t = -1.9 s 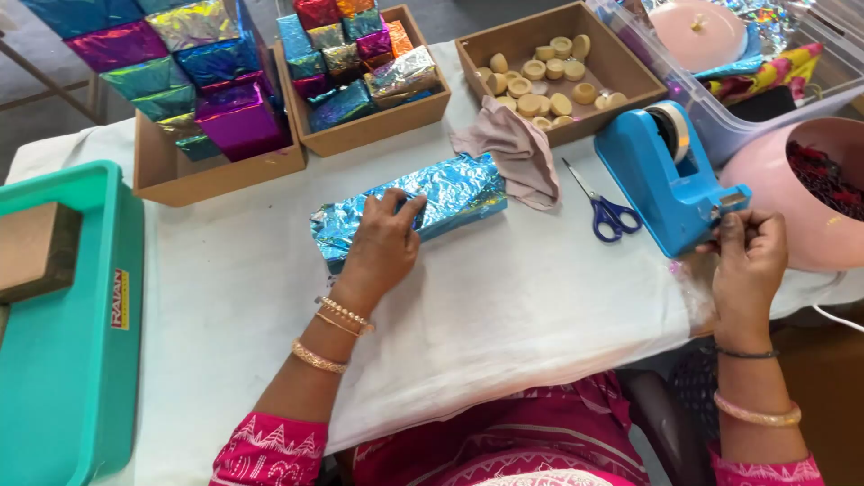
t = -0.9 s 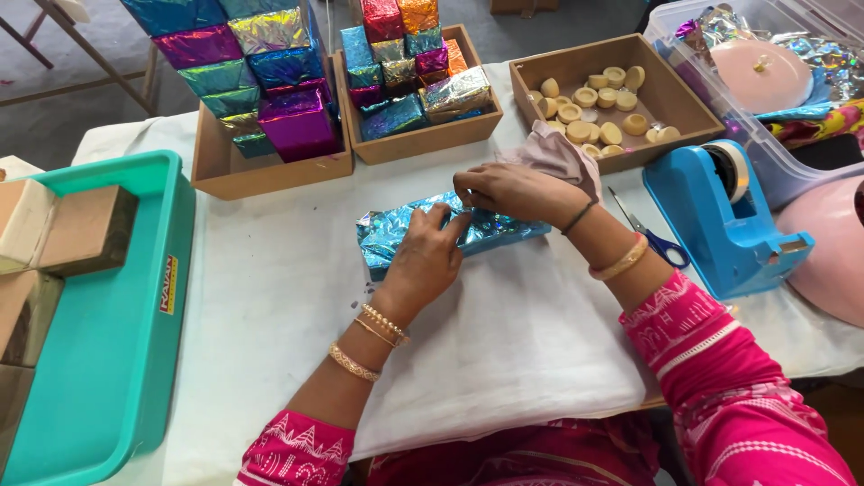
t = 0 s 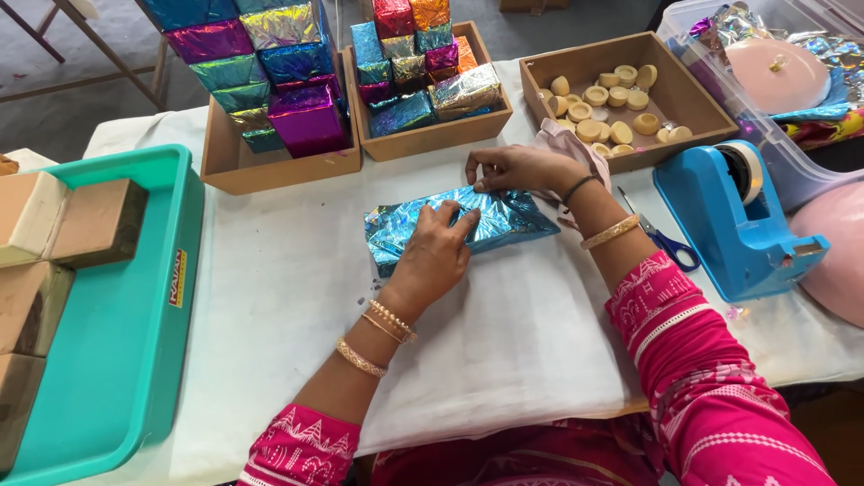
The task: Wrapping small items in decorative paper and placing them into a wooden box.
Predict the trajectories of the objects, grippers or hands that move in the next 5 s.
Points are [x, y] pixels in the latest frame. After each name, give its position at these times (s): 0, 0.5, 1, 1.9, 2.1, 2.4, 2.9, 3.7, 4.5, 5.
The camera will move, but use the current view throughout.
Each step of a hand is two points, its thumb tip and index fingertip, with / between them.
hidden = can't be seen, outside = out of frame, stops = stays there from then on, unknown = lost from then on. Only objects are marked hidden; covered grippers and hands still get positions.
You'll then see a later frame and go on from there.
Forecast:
blue foil-wrapped block: [462, 223] [464, 217] [468, 216] [467, 126] [475, 145] [482, 181] [482, 201] [482, 207] stops
left hand: [461, 244]/[477, 211] [453, 222]/[456, 193] [466, 221]/[432, 202] [481, 148]/[438, 102] [488, 178]/[445, 129] [492, 221]/[455, 180] [487, 197]/[469, 161] [480, 179]/[465, 144] [474, 178]/[461, 143] [488, 186]/[471, 136]
right hand: [474, 194]/[476, 185] [510, 203]/[520, 217] [500, 260]/[491, 244] [487, 134]/[494, 91] [491, 164]/[505, 123] [503, 203]/[505, 167] [505, 217]/[498, 168] [501, 190]/[527, 142] [552, 139]/[565, 121] [488, 186]/[529, 140]

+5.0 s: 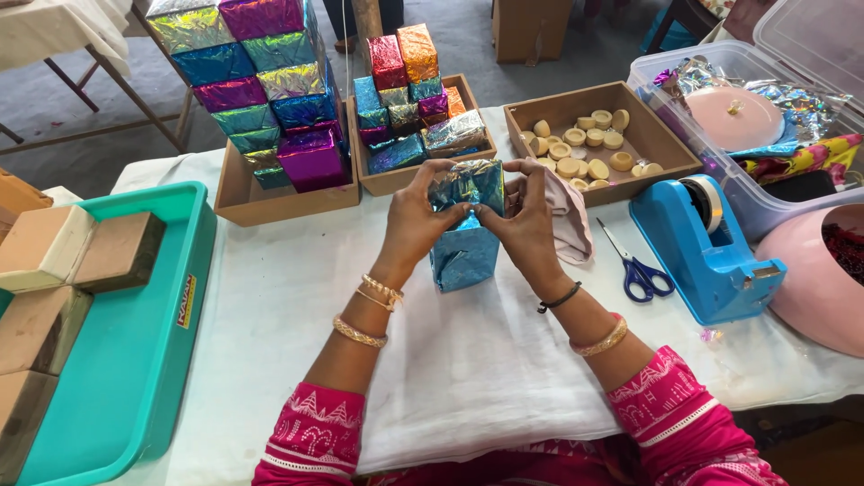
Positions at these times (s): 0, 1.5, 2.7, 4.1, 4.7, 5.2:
left hand: [473, 209]/[455, 165] [458, 175]/[465, 162] [452, 178]/[436, 177] [454, 192]/[438, 179] [452, 175]/[432, 168] [446, 216]/[424, 221]
right hand: [474, 209]/[508, 167] [490, 214]/[487, 189] [488, 221]/[463, 211] [474, 224]/[445, 215] [474, 224]/[445, 216] [493, 213]/[464, 183]

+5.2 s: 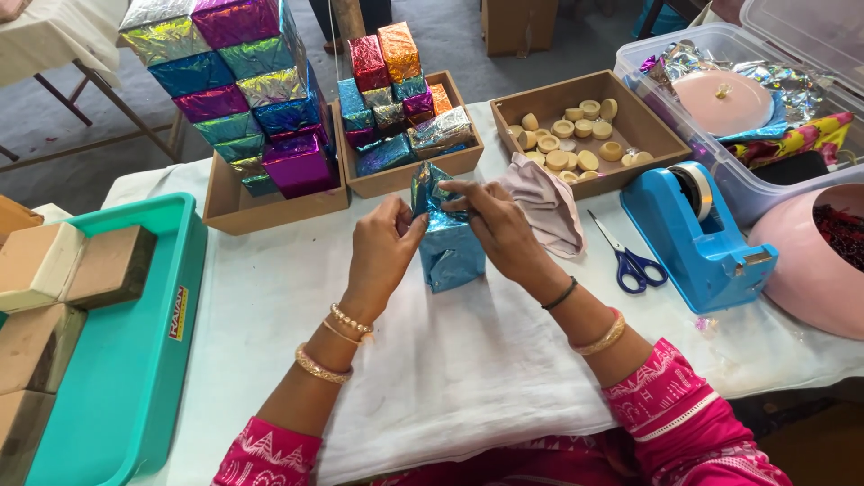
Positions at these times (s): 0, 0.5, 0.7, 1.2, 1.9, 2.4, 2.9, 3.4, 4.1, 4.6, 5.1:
left hand: [428, 218]/[407, 224] [429, 222]/[422, 214] [432, 221]/[429, 212] [440, 221]/[438, 211] [469, 248]/[452, 218] [473, 259]/[459, 223] [471, 261]/[453, 224] [471, 260]/[455, 221] [471, 259]/[456, 217] [429, 220]/[421, 194] [441, 223]/[435, 202]
right hand: [474, 213]/[443, 184] [476, 215]/[465, 184] [471, 218]/[457, 189] [472, 219]/[456, 182] [476, 217]/[462, 182] [458, 198]/[440, 171] [457, 166]/[446, 152] [458, 172]/[453, 163] [456, 201]/[458, 170] [454, 211]/[452, 182] [455, 218]/[451, 196]

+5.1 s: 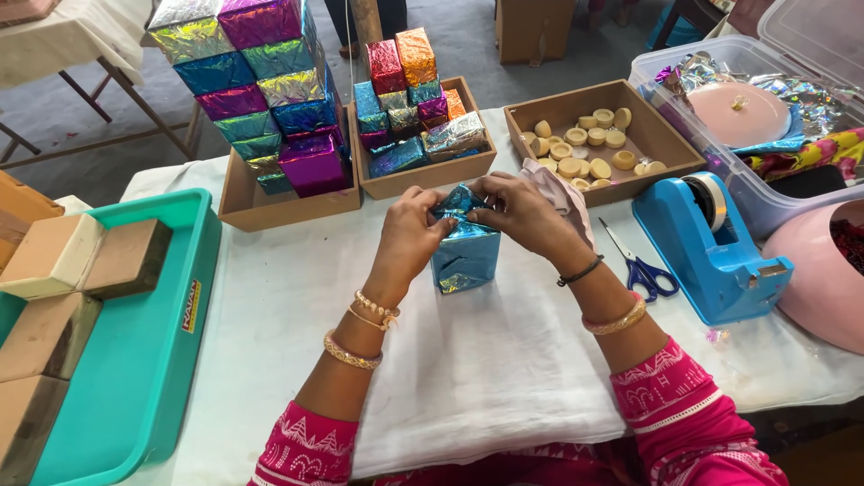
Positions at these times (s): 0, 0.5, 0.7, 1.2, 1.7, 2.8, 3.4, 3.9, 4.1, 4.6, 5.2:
left hand: [456, 223]/[450, 201] [454, 219]/[448, 209] [454, 223]/[447, 219] [461, 243]/[449, 225] [455, 246]/[453, 233] [466, 235]/[450, 228] [464, 235]/[452, 212] [464, 228]/[440, 205] [458, 223]/[429, 202] stops
right hand: [469, 219]/[467, 196] [469, 215]/[473, 204] [470, 220]/[481, 207] [480, 254]/[474, 223] [480, 250]/[470, 229] [484, 240]/[483, 223] [479, 240]/[480, 227] [598, 218]/[599, 203] [718, 227]/[721, 222] [758, 238]/[766, 240] [778, 241]/[780, 246]

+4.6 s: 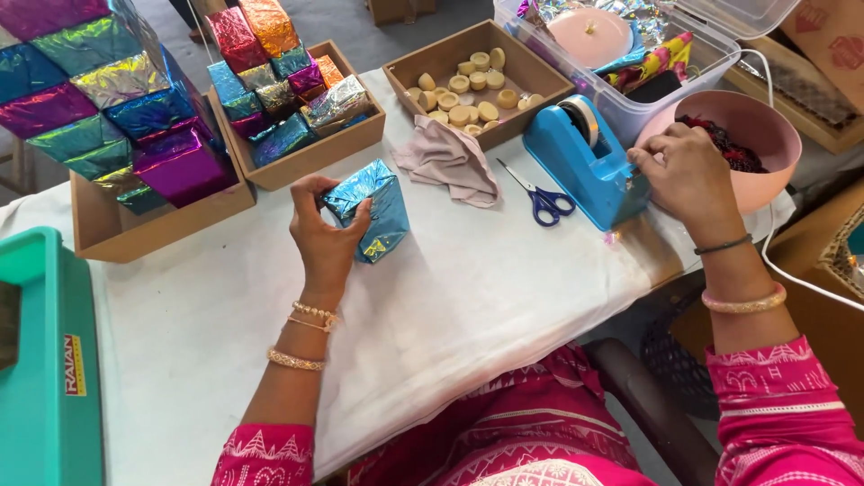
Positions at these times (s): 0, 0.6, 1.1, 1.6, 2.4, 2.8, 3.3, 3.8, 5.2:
blue foil-wrapped block: [370, 209] [371, 210] [369, 208] [370, 211] [367, 219] [366, 220] [369, 218] [376, 217] [344, 125]
piece of clear tape: hidden [634, 146] [652, 177] [647, 205] [372, 199] [372, 198] [373, 198] hidden hidden
left hand: [368, 200]/[328, 183] [369, 201]/[328, 184] [368, 201]/[326, 185] [365, 200]/[342, 187] [366, 205]/[354, 181] [365, 207]/[355, 184] [364, 210]/[357, 185] [376, 199]/[361, 185] [361, 194]/[345, 168]
right hand: [634, 152]/[640, 153] [649, 151]/[652, 155] [652, 178]/[661, 177] [641, 204]/[645, 208] [374, 200]/[383, 197] [375, 201]/[384, 188] [374, 204]/[381, 185] [388, 211]/[398, 167] [368, 168]/[362, 134]

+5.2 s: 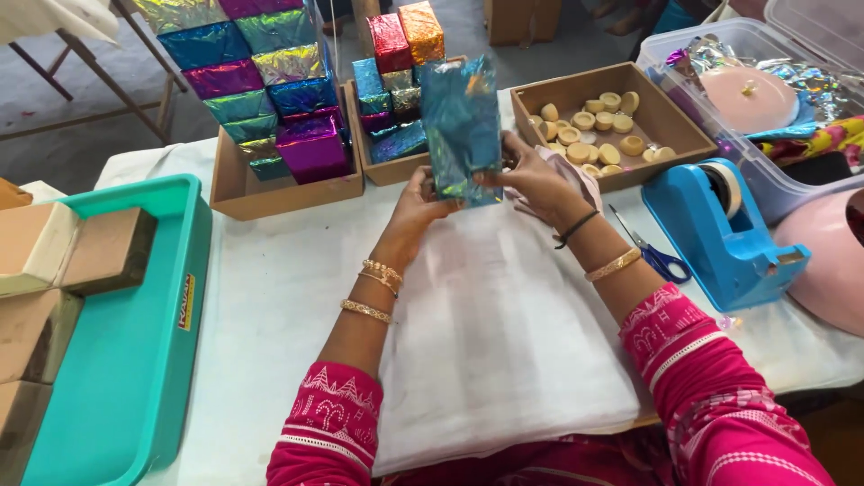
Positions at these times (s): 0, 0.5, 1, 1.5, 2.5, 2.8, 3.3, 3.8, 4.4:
blue foil-wrapped block: [462, 132] [464, 176] [465, 183] [469, 186] stops
left hand: [460, 200]/[449, 172] [464, 187]/[447, 159] [462, 173]/[450, 155] [483, 179]/[451, 144] [478, 172]/[451, 145] [476, 173]/[453, 150] [474, 171]/[451, 151] [473, 174]/[459, 135] [473, 162]/[460, 121]
right hand: [477, 178]/[476, 144] [473, 222]/[482, 148] [469, 201]/[469, 159] [487, 165]/[484, 172] [500, 144]/[516, 125] [492, 153]/[518, 115] [482, 178]/[504, 122] [478, 181]/[497, 128] [476, 179]/[496, 133]

